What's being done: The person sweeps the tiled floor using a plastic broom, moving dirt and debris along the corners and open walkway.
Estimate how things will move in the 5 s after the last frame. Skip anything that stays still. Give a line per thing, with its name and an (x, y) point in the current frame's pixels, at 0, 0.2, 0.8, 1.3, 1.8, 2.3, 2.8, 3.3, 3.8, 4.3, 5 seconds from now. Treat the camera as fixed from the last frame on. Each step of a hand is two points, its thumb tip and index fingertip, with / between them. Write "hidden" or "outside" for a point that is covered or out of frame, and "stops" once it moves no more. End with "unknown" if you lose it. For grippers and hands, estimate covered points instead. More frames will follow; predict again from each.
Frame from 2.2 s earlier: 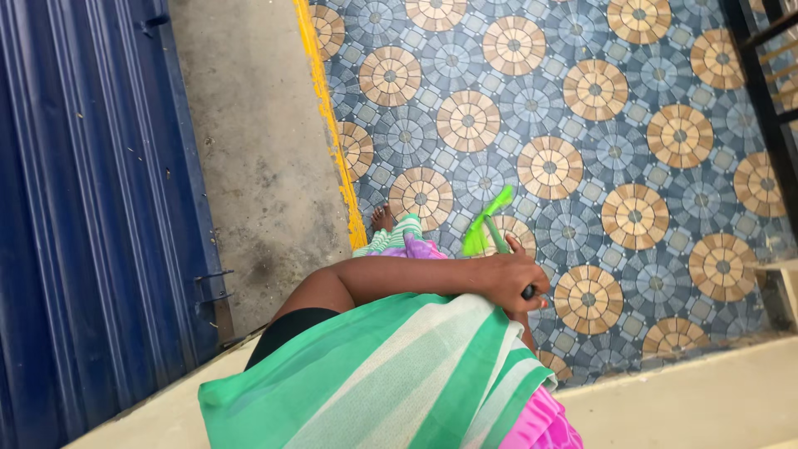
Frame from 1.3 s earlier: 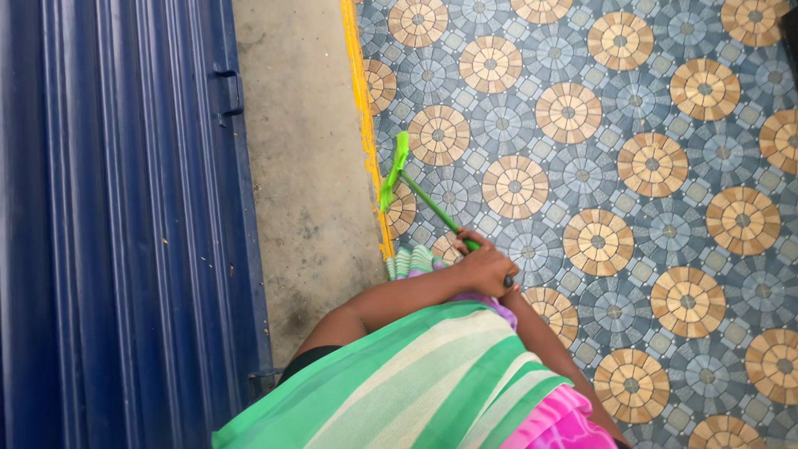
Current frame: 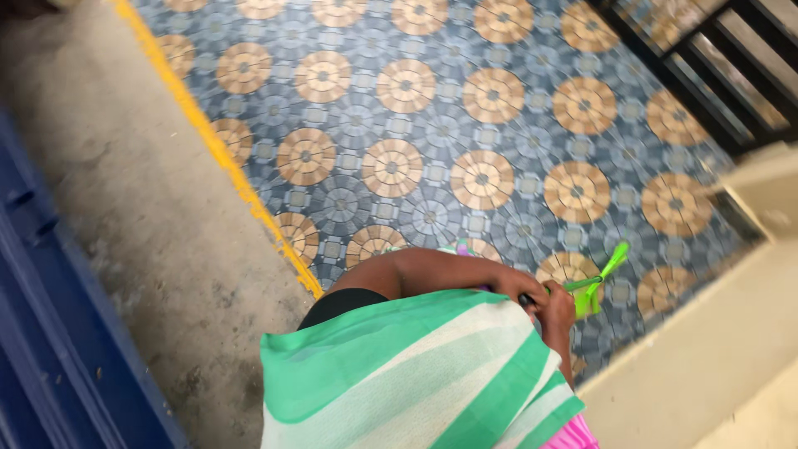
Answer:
green plastic broom: (579, 286) (582, 310) (547, 261) (554, 212) (702, 267) (791, 212) (657, 173) (736, 157) outside (637, 65) (526, 85)
left hand: (529, 326)/(527, 310) (530, 327)/(525, 311) (576, 367)/(562, 343) (590, 355)/(582, 338) (688, 348)/(677, 326) (768, 253)/(742, 238) (749, 244)/(730, 235) outside outside/(784, 191) (644, 98)/(629, 101) (609, 75)/(600, 90)
right hand: (532, 292)/(541, 281) (532, 299)/(543, 293) (537, 285)/(549, 272) (545, 265)/(555, 253) (662, 292)/(673, 279) (700, 221)/(715, 209) (663, 209)/(652, 191) (711, 191)/(721, 175) (765, 175)/(788, 151) (598, 109)/(597, 96) (534, 128)/(523, 123)

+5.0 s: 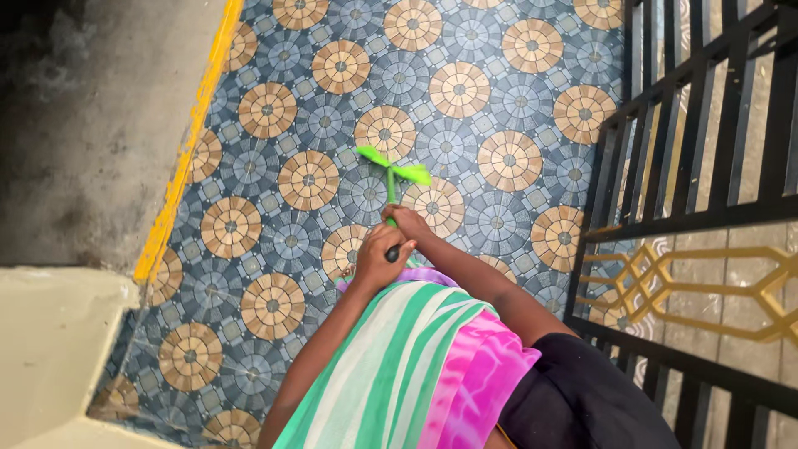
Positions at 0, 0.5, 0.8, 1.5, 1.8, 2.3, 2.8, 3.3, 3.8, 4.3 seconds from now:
green plastic broom: (391, 193) (492, 219) (500, 273) (252, 258) (212, 324) (226, 293) (303, 208) (272, 226) (159, 275) (159, 211)
left hand: (415, 247)/(401, 249) (438, 273)/(437, 267) (439, 273)/(435, 272) (280, 289)/(260, 299) (308, 303)/(295, 298) (314, 275)/(302, 272) (297, 288)/(296, 294) (214, 293)/(230, 303) (97, 307)/(131, 318) (183, 281)/(162, 280)
right hand: (385, 230)/(386, 219) (451, 246)/(453, 235) (449, 259)/(457, 255) (286, 290)/(279, 280) (263, 304)/(257, 305) (286, 263)/(270, 263) (306, 258)/(312, 243) (257, 264)/(259, 254) (172, 318)/(161, 309) (178, 254)/(178, 245)

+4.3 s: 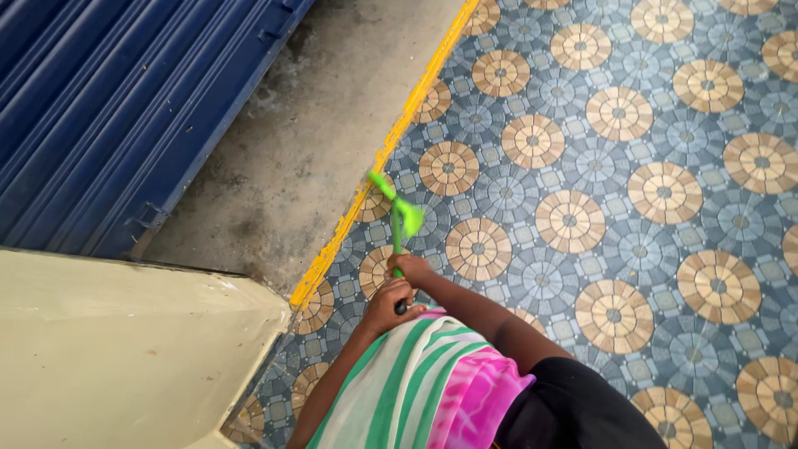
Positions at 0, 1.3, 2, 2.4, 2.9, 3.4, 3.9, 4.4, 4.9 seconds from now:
green plastic broom: (397, 233) (392, 253) (337, 230) (457, 232) (485, 358) (388, 270) (376, 291) (541, 365) outside
left hand: (422, 309)/(403, 302) (373, 288)/(369, 286) (364, 253)/(354, 256) (414, 300)/(407, 289) (420, 346)/(421, 341) (376, 324)/(362, 315) (447, 360)/(436, 341) (491, 428)/(489, 413) (498, 389)/(484, 381)
right hand: (387, 274)/(387, 265) (377, 277)/(379, 266) (350, 253)/(349, 247) (426, 263)/(430, 258) (448, 333)/(454, 328) (380, 295)/(382, 284) (412, 316)/(400, 297) (515, 360)/(521, 357) (501, 373)/(510, 372)

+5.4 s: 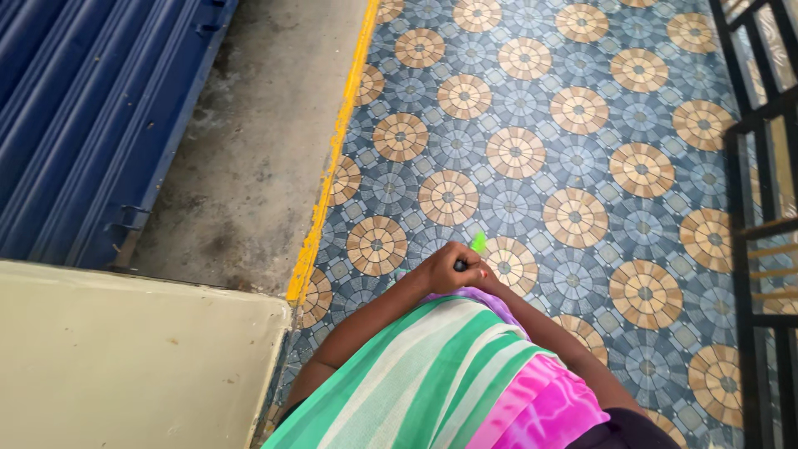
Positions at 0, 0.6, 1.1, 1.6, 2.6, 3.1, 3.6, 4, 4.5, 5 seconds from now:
green plastic broom: (478, 246) (363, 234) (426, 193) (546, 185) (483, 187) (467, 203) (542, 174) (614, 206) (582, 249) (475, 177)
left hand: (481, 276)/(458, 274) (456, 266)/(447, 255) (501, 243)/(495, 236) (534, 243)/(519, 237) (550, 241)/(534, 242) (545, 225)/(533, 230) (586, 243)/(559, 240) (592, 213)/(568, 245) (486, 180)/(505, 216) (483, 187)/(479, 194)
right hand: (450, 271)/(449, 268) (420, 250)/(409, 246) (462, 222)/(453, 216) (515, 226)/(516, 217) (498, 232)/(490, 221) (492, 216)/(479, 213) (538, 210)/(542, 200) (569, 229)/(573, 221) (516, 250)/(516, 242) (452, 217)/(448, 208)

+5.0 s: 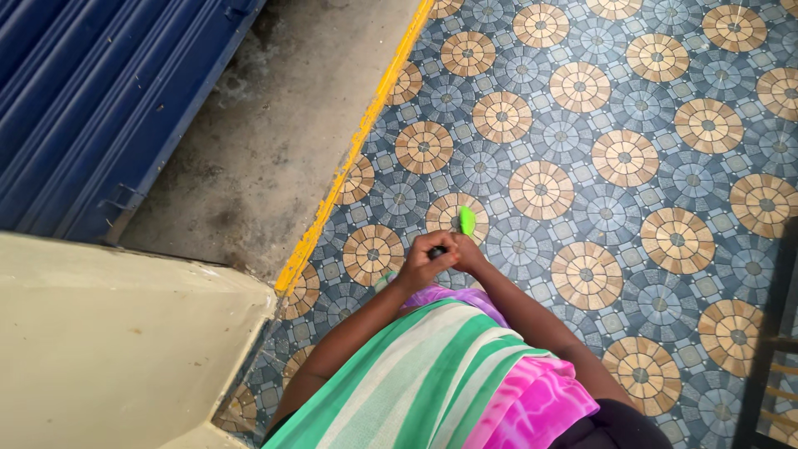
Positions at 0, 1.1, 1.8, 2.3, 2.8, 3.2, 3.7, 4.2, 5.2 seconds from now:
green plastic broom: (464, 227) (508, 279) (443, 206) (336, 219) (408, 220) (542, 316) (509, 421) (445, 327) (335, 252)
left hand: (454, 254)/(450, 257) (457, 228)/(453, 243) (408, 208)/(395, 219) (409, 270)/(402, 265) (474, 310)/(471, 294) (478, 385)/(470, 365) (479, 340)/(460, 354) (390, 275)/(377, 289) (360, 367)/(378, 347)
right hand: (437, 256)/(436, 245) (460, 255)/(469, 249) (409, 228)/(413, 218) (380, 255)/(363, 238) (438, 256)/(428, 240) (503, 330)/(503, 324) (476, 368)/(479, 360) (408, 297)/(407, 288) (352, 288)/(352, 272)

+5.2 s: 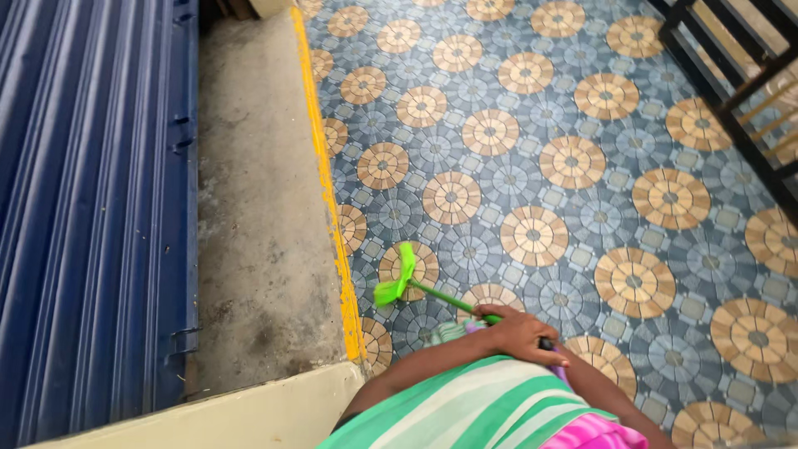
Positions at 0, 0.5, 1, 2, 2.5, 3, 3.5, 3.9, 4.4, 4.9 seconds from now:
green plastic broom: (444, 297) (564, 285) (734, 350) (523, 316) (415, 320) (445, 287) (587, 240) (695, 333) (687, 308) (530, 215)
left hand: (562, 366)/(550, 344) (638, 379)/(622, 362) (682, 369)/(671, 366) (538, 363)/(525, 368) (504, 330)/(487, 335) (547, 321)/(527, 318) (580, 290)/(566, 291) (619, 301)/(613, 308) (642, 320)/(627, 312) (564, 288)/(555, 288)
right hand: (478, 318)/(466, 306) (580, 322)/(568, 306) (663, 349)/(665, 339) (488, 347)/(478, 328) (446, 317)/(429, 317) (481, 288)/(466, 289) (554, 274)/(550, 257) (609, 312)/(613, 297) (624, 300)/(629, 292) (522, 263)/(517, 242)

